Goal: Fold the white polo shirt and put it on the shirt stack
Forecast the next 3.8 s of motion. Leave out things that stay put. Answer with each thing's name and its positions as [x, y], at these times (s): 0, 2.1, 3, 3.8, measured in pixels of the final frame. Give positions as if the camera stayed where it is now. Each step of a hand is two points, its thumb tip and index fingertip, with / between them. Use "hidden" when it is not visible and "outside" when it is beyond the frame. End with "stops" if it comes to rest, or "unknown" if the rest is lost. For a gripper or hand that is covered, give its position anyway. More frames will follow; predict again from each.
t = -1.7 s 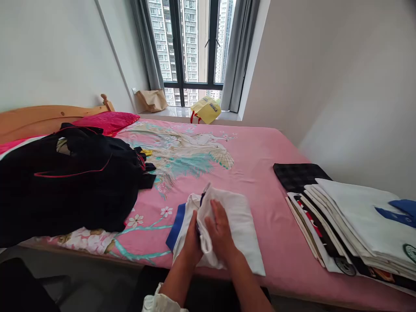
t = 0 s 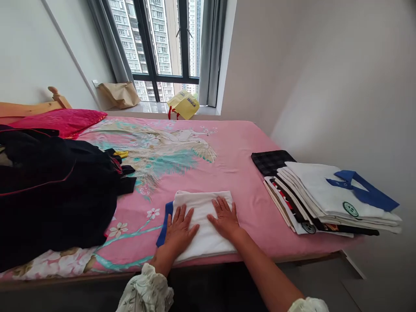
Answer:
white polo shirt with blue collar: [202, 224] [202, 239] [204, 234] [207, 233]
right hand: [209, 213]/[212, 200] [210, 282]/[201, 265] [232, 202]/[235, 199] [236, 262]/[230, 261]

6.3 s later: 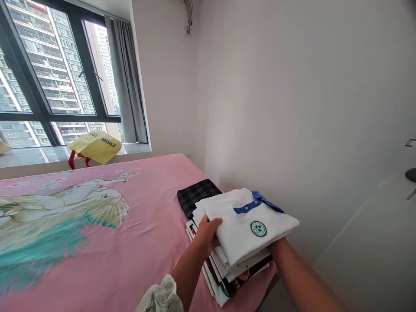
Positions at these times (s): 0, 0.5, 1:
left hand: [226, 220]/[221, 210] [223, 223]/[217, 213] [217, 223]/[217, 213]

